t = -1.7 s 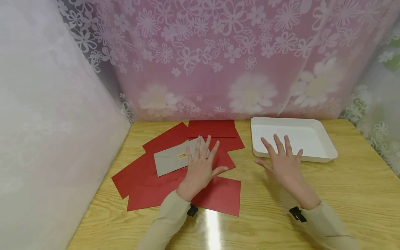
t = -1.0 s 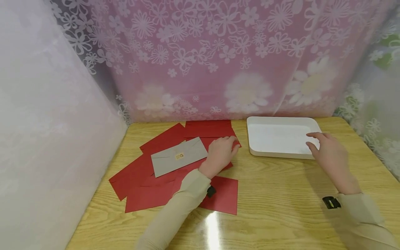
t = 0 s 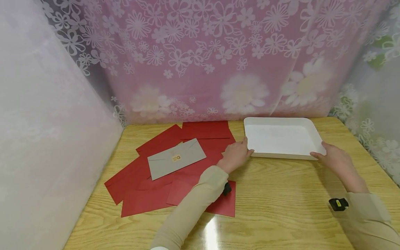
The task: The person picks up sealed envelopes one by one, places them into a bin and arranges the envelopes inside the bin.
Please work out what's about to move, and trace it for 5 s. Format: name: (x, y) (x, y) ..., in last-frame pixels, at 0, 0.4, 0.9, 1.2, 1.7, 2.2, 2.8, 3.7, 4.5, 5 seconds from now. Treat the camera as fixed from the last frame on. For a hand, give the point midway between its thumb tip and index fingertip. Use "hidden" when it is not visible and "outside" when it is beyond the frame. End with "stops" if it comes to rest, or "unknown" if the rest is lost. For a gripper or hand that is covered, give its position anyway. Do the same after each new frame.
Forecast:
white plastic tray: (283, 138) (282, 138) (280, 142) (280, 144) (279, 149) (278, 154) (276, 159) stops
left hand: (254, 143) (253, 145) (251, 149) (250, 152) (248, 158) (247, 165) (243, 171) (242, 173) (242, 173) (217, 156)
right hand: (319, 147) (320, 147) (319, 151) (319, 154) (317, 158) (318, 163) (316, 169) (302, 175) (303, 176) (304, 177)

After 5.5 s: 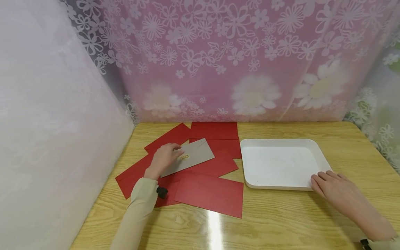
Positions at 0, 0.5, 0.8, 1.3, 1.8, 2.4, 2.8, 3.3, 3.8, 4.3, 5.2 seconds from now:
gray envelope with gold seal: (186, 158) (186, 158) (186, 156) (185, 148) (207, 140) (259, 136) (281, 147) (281, 170) (279, 174) stops
left hand: (187, 150) (175, 156) (174, 157) (172, 139) (192, 129) (241, 123) (263, 136) (265, 156) (262, 166) (247, 146) (210, 173)

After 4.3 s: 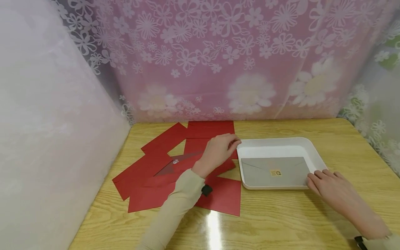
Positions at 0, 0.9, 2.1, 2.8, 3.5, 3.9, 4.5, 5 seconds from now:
red envelope: (208, 193) (208, 193) (199, 173) (212, 155) (266, 137) (281, 156) (279, 170) (277, 172)
left hand: (244, 144) (207, 172) (197, 161) (204, 143) (250, 129) (272, 144) (271, 157) (261, 147)

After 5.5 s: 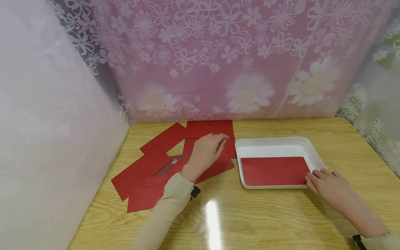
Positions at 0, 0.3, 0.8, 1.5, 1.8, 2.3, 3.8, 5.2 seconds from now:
red envelope: (157, 191) (157, 191) (157, 191) (159, 191) (160, 192) (163, 193) (201, 162) (279, 157)
left hand: (232, 141) (211, 143) (179, 155) (158, 179) (159, 185) (160, 186) (197, 145) (276, 143)

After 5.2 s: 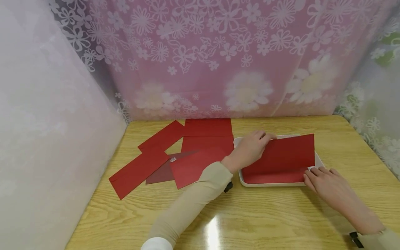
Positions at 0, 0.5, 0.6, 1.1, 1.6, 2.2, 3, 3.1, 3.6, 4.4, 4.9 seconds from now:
red envelope: (278, 155) (275, 167) stops
red envelope: (199, 166) (199, 166) (199, 166) (199, 166) (199, 166) (199, 166) (199, 167) (199, 165) (199, 159) (213, 142) (245, 139)
left hand: (274, 141) (271, 152) (268, 153) (249, 141) (218, 138) (194, 153) (192, 163) (193, 162) (192, 150) (206, 134) (236, 128)

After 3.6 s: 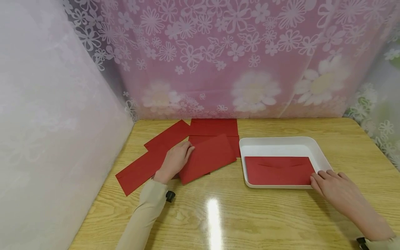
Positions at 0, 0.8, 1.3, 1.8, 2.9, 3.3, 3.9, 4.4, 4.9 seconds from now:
red envelope: (204, 158) (219, 142) (252, 140) (285, 141) (280, 171) stops
left hand: (197, 150) (212, 134) (242, 129) (269, 132) (266, 145) (247, 137) (203, 137) (173, 144) (148, 154)

